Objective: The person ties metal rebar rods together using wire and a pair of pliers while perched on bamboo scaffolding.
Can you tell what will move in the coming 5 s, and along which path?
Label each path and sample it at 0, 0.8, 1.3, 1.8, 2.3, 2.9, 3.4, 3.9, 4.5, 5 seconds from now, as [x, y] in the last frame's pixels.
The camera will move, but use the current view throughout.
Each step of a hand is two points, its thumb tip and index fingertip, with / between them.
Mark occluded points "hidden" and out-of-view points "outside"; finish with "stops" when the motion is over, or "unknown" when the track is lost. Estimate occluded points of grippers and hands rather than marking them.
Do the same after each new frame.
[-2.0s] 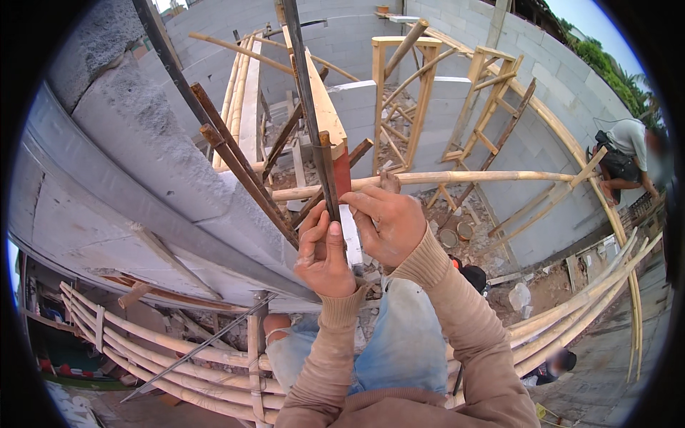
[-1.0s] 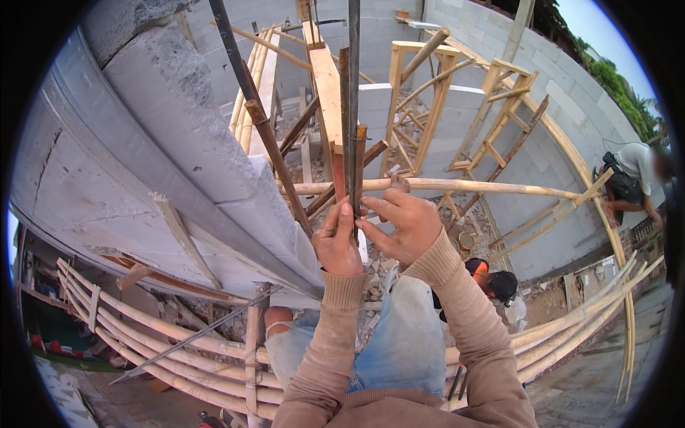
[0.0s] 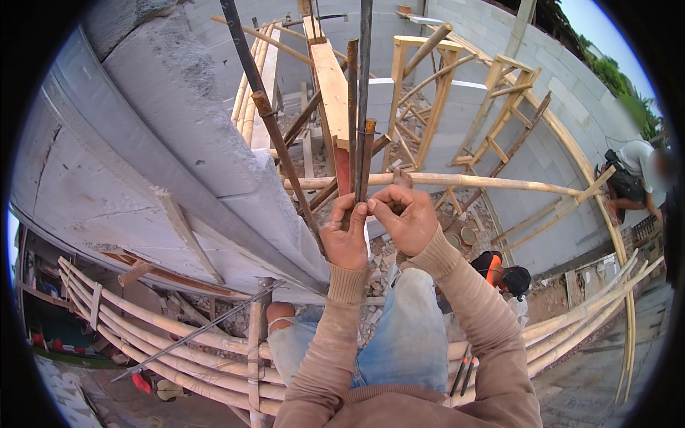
pliers with orange-banded handles: [467, 365] [465, 366] [492, 325] [436, 226] [424, 212] [427, 213] [417, 228] [413, 224] [413, 229] [403, 230]
thin tie wire: [366, 204] [380, 214] [378, 207] [374, 210] [370, 206] [371, 206] [373, 202] [421, 243] [396, 244] [402, 249]
left hand: [361, 202]/[362, 196] [342, 198]/[347, 190] [357, 198]/[359, 193] [363, 198]/[365, 192] [363, 200]/[363, 192] [361, 200]/[362, 194] [366, 197]/[366, 188] [468, 278]/[470, 264] [418, 271]/[406, 258] [421, 273]/[427, 270]
right hand: [373, 205]/[372, 207] [448, 391]/[475, 387] [475, 356]/[473, 348] [472, 230]/[473, 209] [469, 213]/[472, 201] [474, 226]/[475, 221] [450, 256]/[454, 236] [453, 220]/[457, 187] [426, 244]/[436, 241] [409, 245]/[424, 244]

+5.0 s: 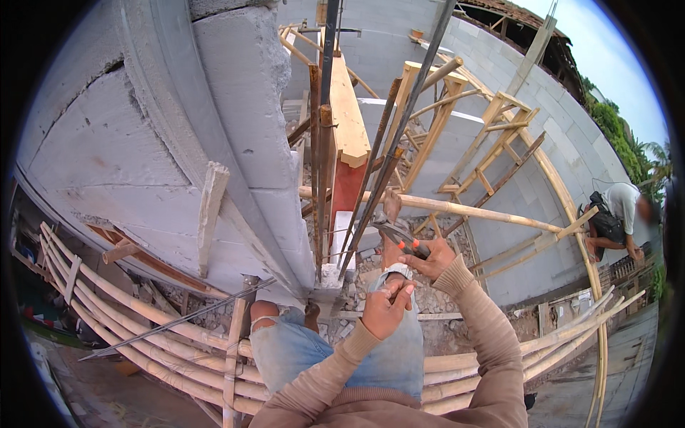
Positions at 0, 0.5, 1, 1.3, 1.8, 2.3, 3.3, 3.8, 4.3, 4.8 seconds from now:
pliers with orange-banded handles: [407, 243] [406, 244] [407, 244] [419, 236] [417, 234] [436, 316] [439, 386] hidden hidden hidden
thin tie wire: [394, 262] [393, 263] [408, 267] [417, 268] [418, 266] [416, 308] [395, 320] [398, 327] [390, 321] [383, 308]
left hand: [410, 285]/[414, 284] [408, 287]/[414, 288] [433, 301]/[433, 285] [447, 302]/[449, 286] [449, 294]/[455, 287] [418, 327]/[425, 332] [377, 334]/[381, 338] [368, 341]/[369, 346] [360, 341]/[363, 342] [356, 331]/[361, 329]
right hand: [401, 259]/[414, 260] [398, 261]/[406, 259] [411, 258]/[426, 236] [424, 249]/[443, 221] [431, 242]/[435, 231] [444, 329]/[451, 310] [428, 396]/[447, 390] [420, 304]/[424, 296] [412, 298]/[413, 295] [409, 277]/[406, 279]

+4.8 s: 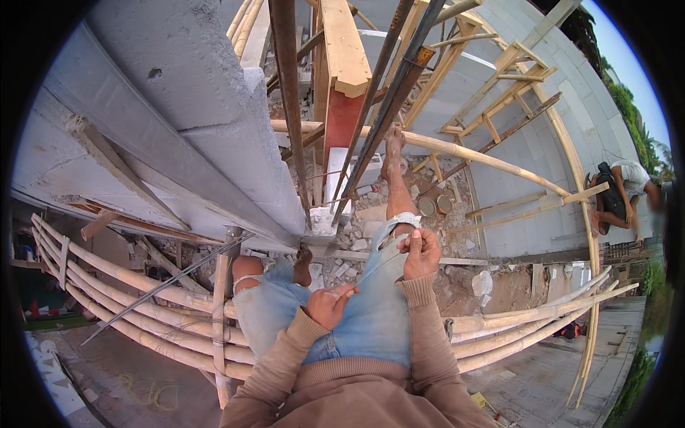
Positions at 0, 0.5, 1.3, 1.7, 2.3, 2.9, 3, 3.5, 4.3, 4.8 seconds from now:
pliers with orange-banded handles: hidden hidden hidden hidden hidden hidden hidden hidden [461, 323] [402, 225]
thin tie wire: [381, 264] [349, 191] [326, 205] [333, 213] [336, 218] [332, 215] [332, 213] [338, 213] [342, 213] [345, 214]
left hand: [350, 291]/[355, 287] [322, 223]/[317, 210] [318, 208]/[321, 209] [322, 214]/[322, 216] [331, 213]/[335, 214] [329, 217]/[325, 215] [330, 217]/[326, 212] [331, 214]/[331, 210] stops
right hand: [412, 229]/[409, 231] [401, 163]/[403, 157] [335, 208]/[331, 208] [346, 208]/[342, 205] [345, 221]/[341, 212] [345, 218]/[343, 214] [343, 216]/[341, 213] [397, 234]/[413, 210] [455, 325]/[455, 321] [423, 244]/[415, 226]

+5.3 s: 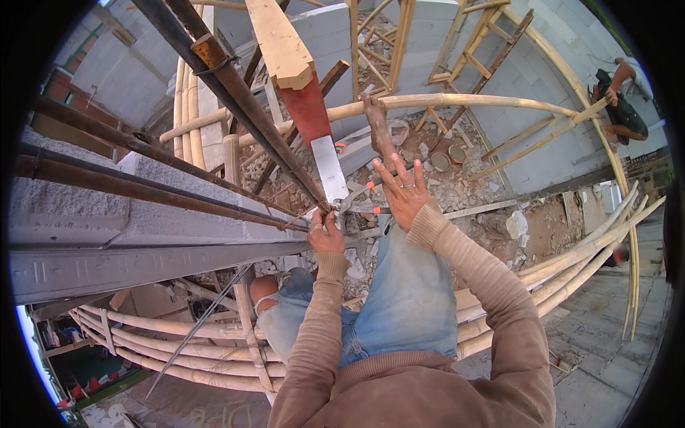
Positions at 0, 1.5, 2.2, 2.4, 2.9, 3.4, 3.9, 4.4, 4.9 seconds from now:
pliers with orange-banded handles: [372, 198] [376, 204] [373, 194] [374, 198] [376, 203] [371, 199] [375, 202] [365, 194] [357, 208]
thin tie wire: [333, 212] [333, 211] [339, 215] [361, 211] [365, 218] [370, 215] [332, 213] [325, 214] [323, 220]
left hand: [329, 213]/[328, 209] [330, 212]/[328, 209] [348, 219]/[333, 217] [390, 208]/[385, 205] [398, 220]/[406, 216] [414, 213]/[419, 214] [329, 219]/[321, 211] [323, 216]/[323, 216] [319, 223]/[319, 216]
right hand: [392, 198]/[388, 181] [398, 219]/[398, 201] [406, 202]/[387, 189] [402, 208]/[388, 193] [402, 220]/[378, 184] [394, 205]/[384, 184] [403, 213]/[394, 196] [390, 197]/[378, 177] [367, 217]/[372, 209]

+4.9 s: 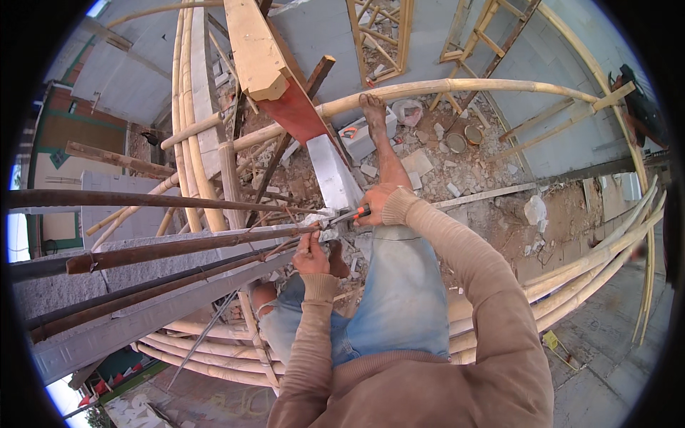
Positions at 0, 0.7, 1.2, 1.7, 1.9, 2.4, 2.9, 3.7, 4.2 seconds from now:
pliers with orange-banded handles: [355, 213] [337, 213] [370, 209] [366, 213] [357, 213] [351, 220] [356, 218] [366, 208] [386, 204]
thin tie wire: [319, 228] [325, 220] [332, 222] [327, 225] [323, 224] [322, 227] [319, 226] [345, 216] [359, 212]
left hand: [315, 231]/[315, 224] [324, 224]/[318, 218] [323, 224]/[321, 217] [320, 228]/[316, 224] [319, 227]/[317, 224] [317, 230]/[315, 225] [318, 232]/[312, 226] [359, 217]/[353, 201] [363, 214]/[369, 208]
right hand: [365, 224]/[372, 214] [372, 204]/[367, 196] [395, 220]/[369, 188] [368, 219]/[368, 207] [359, 224]/[364, 213] [350, 226]/[359, 221] [357, 226]/[365, 220] [387, 202]/[377, 188] [395, 208]/[401, 200]

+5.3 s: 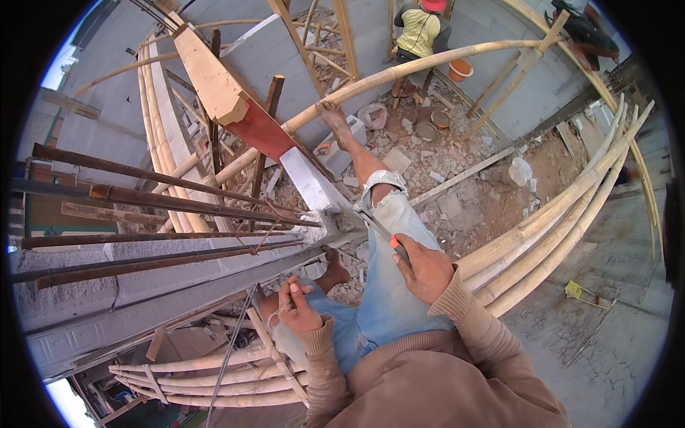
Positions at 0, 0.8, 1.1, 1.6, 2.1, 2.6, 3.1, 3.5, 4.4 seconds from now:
pliers with orange-banded handles: [390, 239] [341, 232] [330, 244] [364, 231] [505, 268] [494, 278] [485, 282] [485, 282] hidden
thin tie wire: [290, 289] [311, 285] [312, 284] [308, 285] [316, 285] [320, 285] [341, 292] [336, 294] [324, 325]
left hand: [292, 286]/[294, 279] [312, 283]/[315, 277] [312, 280]/[315, 276] [309, 282]/[310, 276] [318, 280]/[315, 275] [322, 280]/[318, 277] [330, 291]/[326, 287] [325, 294]/[321, 296] [238, 355]/[241, 355]
right hand: [400, 257]/[403, 237] [331, 250]/[331, 252] [322, 255]/[321, 260] [367, 237]/[365, 247] [493, 282]/[514, 271] [481, 292]/[502, 281] [353, 301]/[350, 278] [352, 293]/[358, 289] [326, 327]/[326, 321]

